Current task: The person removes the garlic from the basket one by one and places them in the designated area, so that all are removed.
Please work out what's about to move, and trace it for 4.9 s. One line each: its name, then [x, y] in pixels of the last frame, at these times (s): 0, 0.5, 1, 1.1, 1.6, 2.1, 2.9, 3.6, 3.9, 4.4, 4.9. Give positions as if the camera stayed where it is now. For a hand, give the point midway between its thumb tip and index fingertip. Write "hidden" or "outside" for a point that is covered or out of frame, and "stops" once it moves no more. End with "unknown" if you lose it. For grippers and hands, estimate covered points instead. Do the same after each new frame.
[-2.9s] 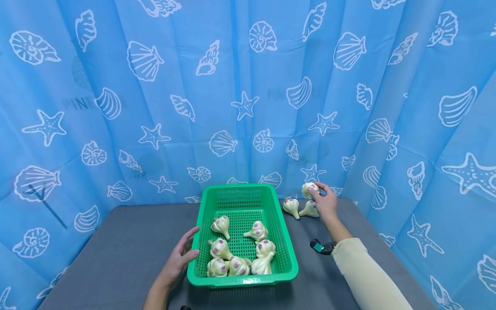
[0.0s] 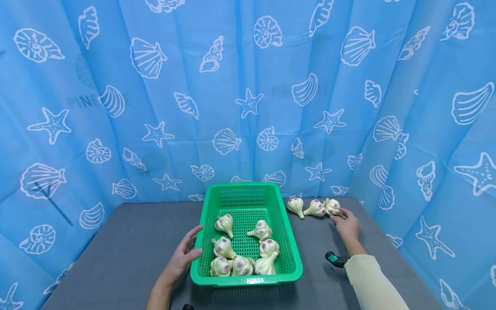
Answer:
right hand: [342, 214] [344, 214] [341, 211] [340, 211] [325, 204] [302, 198] [266, 200] [253, 214] [253, 216] [254, 218] [257, 222]

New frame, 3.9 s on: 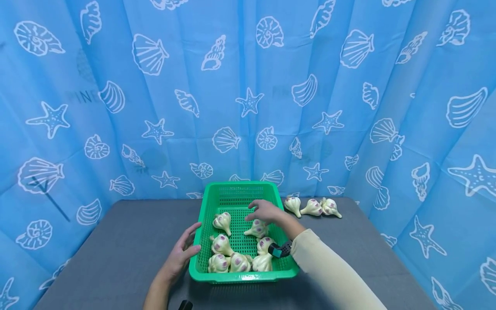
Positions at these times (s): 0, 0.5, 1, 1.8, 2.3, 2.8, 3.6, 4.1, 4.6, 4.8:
white garlic bulb with purple spots: [258, 228] [258, 228] [258, 229] [257, 230] [254, 229] [253, 225] [255, 209] [259, 201] [266, 198] [271, 197]
right hand: [251, 214] [252, 216] [255, 220] [251, 227] [253, 228] [254, 222] [258, 209] [262, 200] [270, 195] [276, 193]

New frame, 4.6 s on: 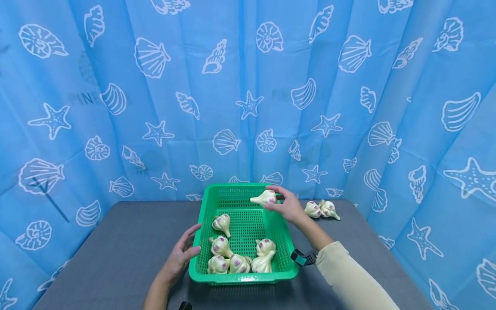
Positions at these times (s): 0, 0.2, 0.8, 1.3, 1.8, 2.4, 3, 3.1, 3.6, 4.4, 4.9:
white garlic bulb with purple spots: [266, 199] [271, 198] [289, 195] [299, 202] [304, 213] [303, 222] [301, 224] stops
right hand: [269, 197] [275, 195] [294, 191] [306, 196] [308, 208] [307, 217] [305, 219] [305, 220] [306, 220] [308, 218] [310, 215]

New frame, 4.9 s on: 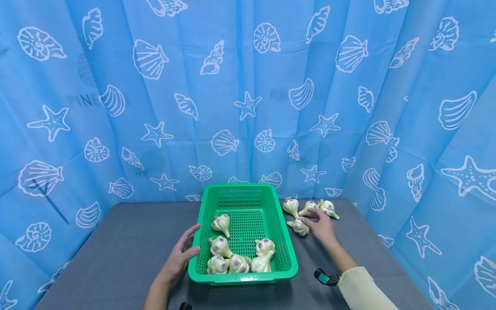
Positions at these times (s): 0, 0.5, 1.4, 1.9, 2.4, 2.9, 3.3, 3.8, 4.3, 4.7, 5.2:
right hand: [310, 214] [306, 205] [282, 191] [269, 191] [256, 195] [247, 200] [239, 206] [227, 215] [223, 222] [225, 223] [223, 227]

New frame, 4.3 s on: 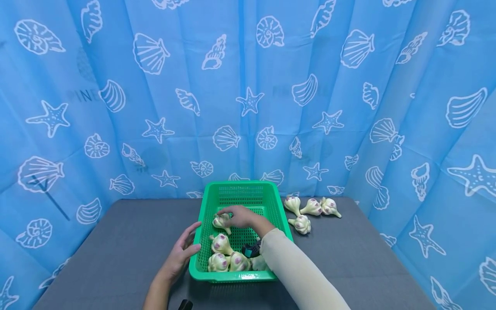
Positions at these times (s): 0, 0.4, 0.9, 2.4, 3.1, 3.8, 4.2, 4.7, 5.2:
white garlic bulb with purple spots: [222, 221] [222, 222] [220, 225] [235, 223] [242, 209] [252, 193] [263, 187] [278, 182] [290, 181]
right hand: [224, 220] [227, 221] [224, 224] [237, 222] [244, 208] [255, 191] [266, 185] [282, 180] [295, 179]

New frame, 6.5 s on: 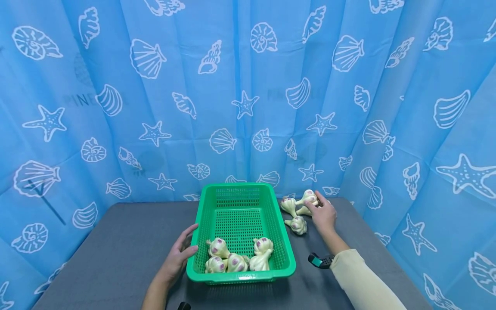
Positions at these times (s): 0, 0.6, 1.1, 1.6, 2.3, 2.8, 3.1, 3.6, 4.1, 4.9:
white garlic bulb with purple spots: [309, 198] [317, 209] [319, 214] [320, 218] [320, 220] [320, 221] [320, 222] [320, 224] [318, 228] [318, 228]
right hand: [316, 196] [323, 207] [326, 214] [327, 217] [326, 219] [327, 220] [328, 220] [330, 221] [335, 217] [322, 201]

